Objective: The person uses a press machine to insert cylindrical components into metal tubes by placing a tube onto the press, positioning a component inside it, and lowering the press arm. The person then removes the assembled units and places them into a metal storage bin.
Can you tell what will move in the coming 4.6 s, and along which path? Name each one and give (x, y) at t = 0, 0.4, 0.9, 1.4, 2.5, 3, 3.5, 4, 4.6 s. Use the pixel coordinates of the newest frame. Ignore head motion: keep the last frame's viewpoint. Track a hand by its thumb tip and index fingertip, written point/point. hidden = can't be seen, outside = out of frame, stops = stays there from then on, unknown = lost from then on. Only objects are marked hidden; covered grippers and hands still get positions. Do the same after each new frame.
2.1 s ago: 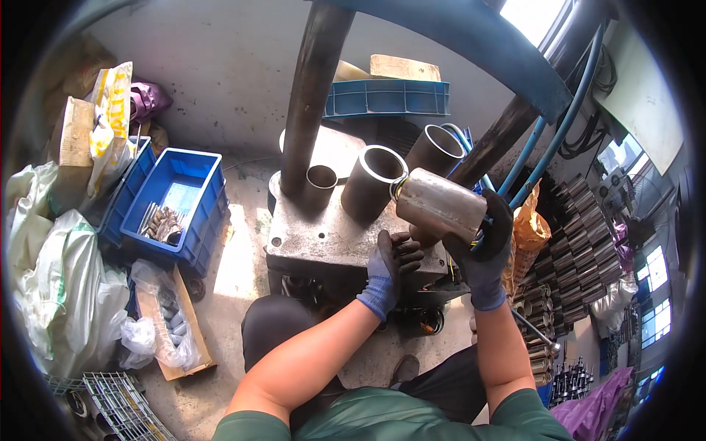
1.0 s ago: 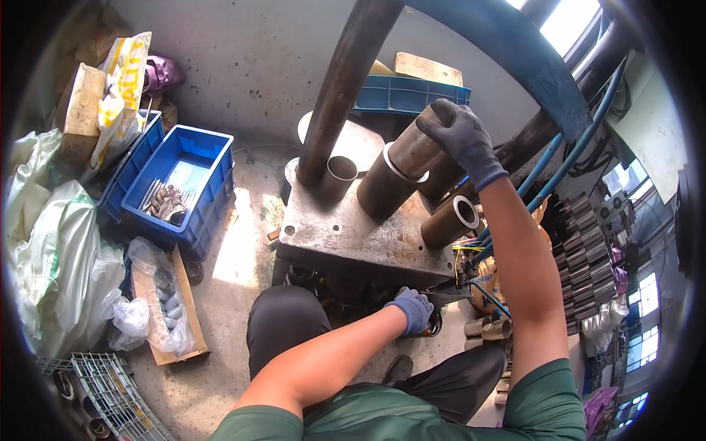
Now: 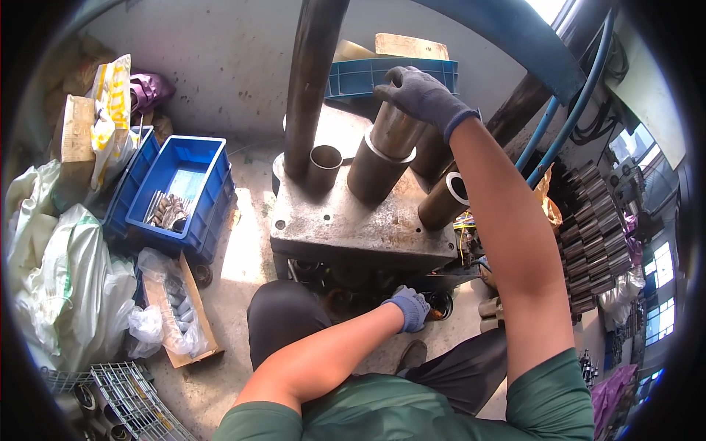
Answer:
thick-walled steel pusher cylinder: (443, 202) (443, 202) (443, 202) (443, 202) (434, 230) (450, 78) (400, 53) (424, 59) (431, 61)
blue press lever with ball knob: (485, 279) (485, 279) (485, 279) (528, 301) (561, 275) (566, 282) (561, 279) (561, 281) (569, 309)
left hand: (420, 327)/(419, 311) (419, 337)/(418, 320) (414, 319)/(415, 299) (413, 327)/(427, 292) (425, 217)/(413, 200) (442, 66)/(424, 33) (417, 44)/(387, 21) (432, 59)/(409, 27) (446, 72)/(405, 26)
right hand: (378, 91)/(390, 73) (380, 94)/(392, 77) (430, 135)/(446, 100) (557, 335)/(563, 323) (587, 240)/(593, 230) (595, 244)/(595, 236) (590, 243)/(590, 235) (589, 247)/(589, 238) (563, 314)/(595, 288)

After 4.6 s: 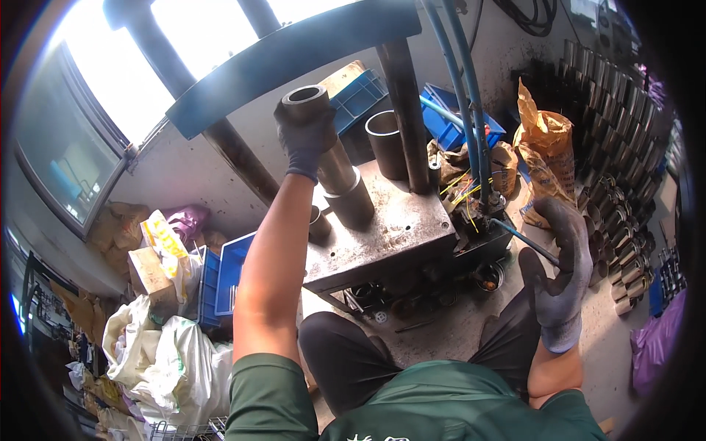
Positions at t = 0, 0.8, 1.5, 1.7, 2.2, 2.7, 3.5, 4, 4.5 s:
shiny steel motor housing tube: (335, 171) (337, 155) (339, 152) (341, 154) (338, 150) (337, 154) (339, 153) (346, 152) (348, 155)
thick-walled steel pusher cylinder: (311, 116) (331, 108) (334, 107) (330, 109) (333, 107) (326, 120) (333, 114) (345, 111) (345, 117)
blue press lever with ball knob: (527, 241) hidden hidden hidden (399, 242) stops
left hand: (331, 109)/(286, 102) (360, 155)/(320, 139) (360, 152)/(325, 137) (361, 154)/(325, 138) (361, 153)/(323, 138) (361, 157)/(322, 141) (354, 164)/(325, 132) (371, 153)/(318, 148) (372, 159)/(345, 135)
right hand: (525, 250)/(548, 201) (311, 117)/(325, 66) (321, 117)/(328, 71) (308, 111)/(327, 70) (314, 104)/(333, 70) (288, 109)/(305, 97) (306, 102)/(303, 85) (313, 98)/(315, 76) (321, 105)/(314, 84)

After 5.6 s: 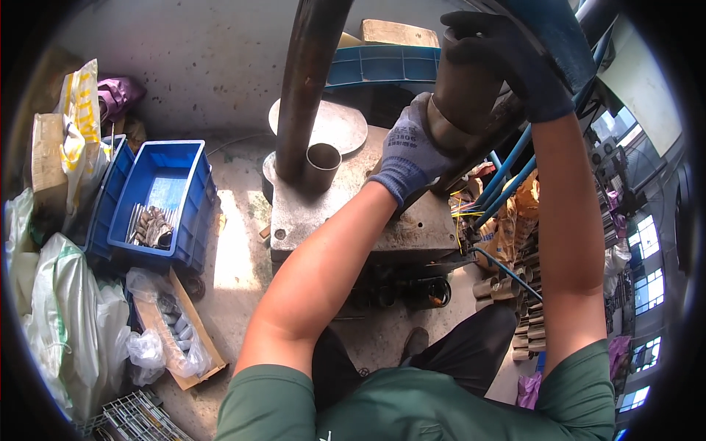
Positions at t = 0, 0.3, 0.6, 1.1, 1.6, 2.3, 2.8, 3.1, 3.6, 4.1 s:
shiny steel motor housing tube: (447, 131) (446, 130) (446, 132) (440, 132) (437, 131) (443, 134) (437, 132) (435, 132) (425, 133) (414, 135)
blue press lever with ball knob: (512, 276) (512, 276) (512, 276) (512, 276) (512, 276) (512, 276) (512, 276) (512, 276) (512, 276) (528, 290)
left hand: (469, 153)/(432, 101) (470, 153)/(434, 98) (471, 155)/(434, 98) (465, 156)/(430, 95) (458, 155)/(426, 94) (464, 159)/(432, 101) (458, 157)/(425, 96) (460, 157)/(427, 97) (449, 156)/(412, 87) (430, 152)/(397, 100)
right hand: (456, 48)/(447, 16) (468, 47)/(473, 14) (476, 57)/(495, 31) (487, 65)/(502, 49) (485, 67)/(482, 50) (486, 60)/(482, 49) (457, 60)/(466, 37) (459, 63)/(474, 43) (564, 274)/(564, 259) (526, 342)/(525, 319)

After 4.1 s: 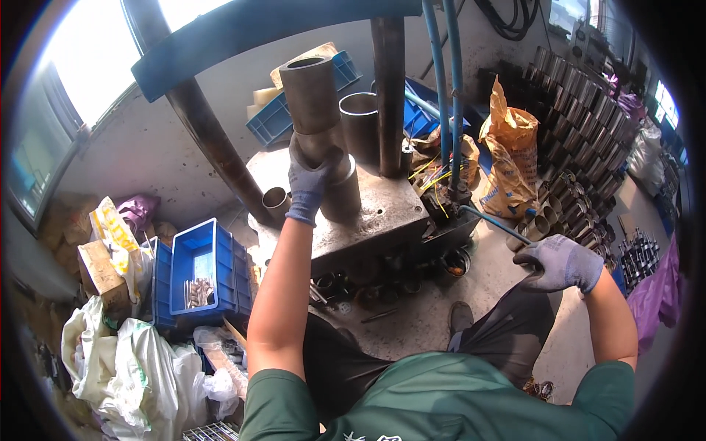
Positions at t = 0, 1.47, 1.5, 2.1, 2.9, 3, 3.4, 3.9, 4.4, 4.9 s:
large dark steel support sleeve: (340, 194) (336, 179) (335, 179) (336, 178) (337, 179) (338, 179) (338, 178) (335, 187) stops
blue press lever with ball knob: (503, 227) (503, 243) (502, 243) (498, 238) (498, 238) (498, 238) (503, 199) (502, 167) (491, 170) (485, 171)
left hand: (340, 154)/(300, 130) (352, 182)/(304, 165) (352, 182)/(304, 164) (353, 179)/(304, 164) (354, 177)/(304, 164) (354, 177)/(304, 164) (353, 179)/(304, 163) (297, 196)/(259, 204) (289, 199)/(259, 207) (299, 201)/(272, 196)
right hand: (526, 285)/(521, 259) (518, 304)/(531, 300) (518, 304)/(531, 300) (527, 293)/(526, 279) (532, 294)/(532, 282) (530, 293)/(530, 282) (535, 166)/(531, 126) (501, 95)/(507, 87) (490, 103)/(503, 100) (486, 108)/(495, 79)

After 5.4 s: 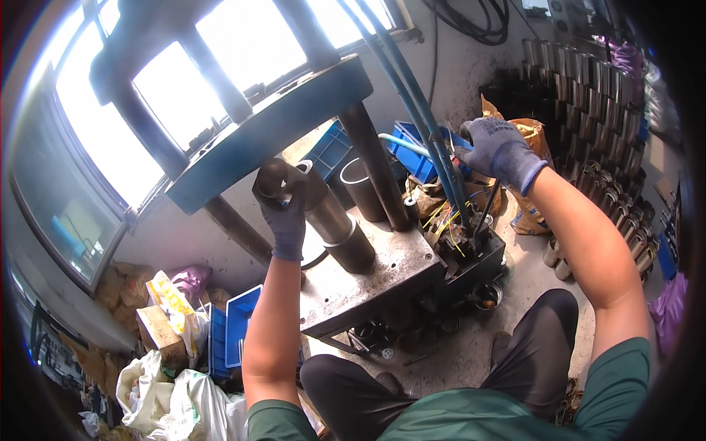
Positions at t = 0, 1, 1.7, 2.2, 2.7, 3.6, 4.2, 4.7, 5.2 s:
small thin-walled steel tube: (276, 181) (287, 157) (289, 164) (279, 174) (281, 180) (271, 178) (310, 182) (308, 179) (357, 252)
blue press lever with ball knob: (488, 206) (506, 276) (505, 276) (511, 274) (513, 276) (515, 270) (498, 265) (476, 205) (482, 202)
left hand: (303, 184)/(267, 171) (304, 157)/(284, 164) (307, 165)/(285, 169) (297, 177)/(283, 175) (299, 183)/(284, 178) (271, 193)/(270, 185) (325, 186)/(299, 182) (329, 186)/(300, 169) (353, 266)/(353, 239)
right hand: (459, 149)/(469, 134) (527, 341)/(534, 327) (522, 337)/(537, 328) (517, 343)/(529, 326) (516, 343)/(526, 326) (513, 328)/(524, 317) (528, 315)/(528, 291) (469, 132)/(452, 93) (451, 142)/(476, 135)

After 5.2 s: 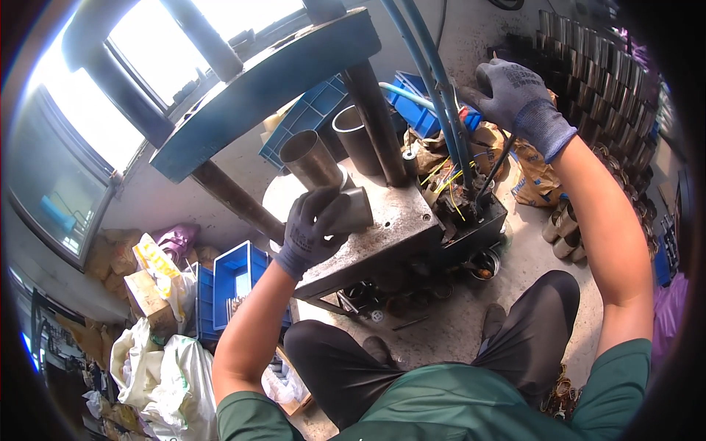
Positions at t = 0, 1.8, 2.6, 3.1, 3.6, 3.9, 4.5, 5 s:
shiny steel motor housing tube: (311, 161) (91, 316) hidden hidden hidden hidden hidden hidden
thick-walled steel pusher cylinder: (297, 145) (297, 145) (297, 145) (300, 187) (340, 189) hidden hidden hidden
small thin-walled steel tube: (345, 211) (299, 234) stops
large dark steel support sleeve: (339, 185) (339, 185) (338, 201) (336, 204) (353, 200) (397, 202) (394, 205) (357, 216)
blue press lever with ball knob: (498, 164) (485, 238) stops
motor stator with coloured wires: hidden hidden hidden hidden hidden (344, 222) (296, 259) (293, 266)
left hand: (340, 226)/(340, 196) (109, 341)/(87, 330) (323, 217)/(326, 212) (317, 220)/(316, 217) (333, 211)/(330, 206) (333, 207)/(332, 205) (315, 257)/(306, 239) (383, 208)/(367, 185)

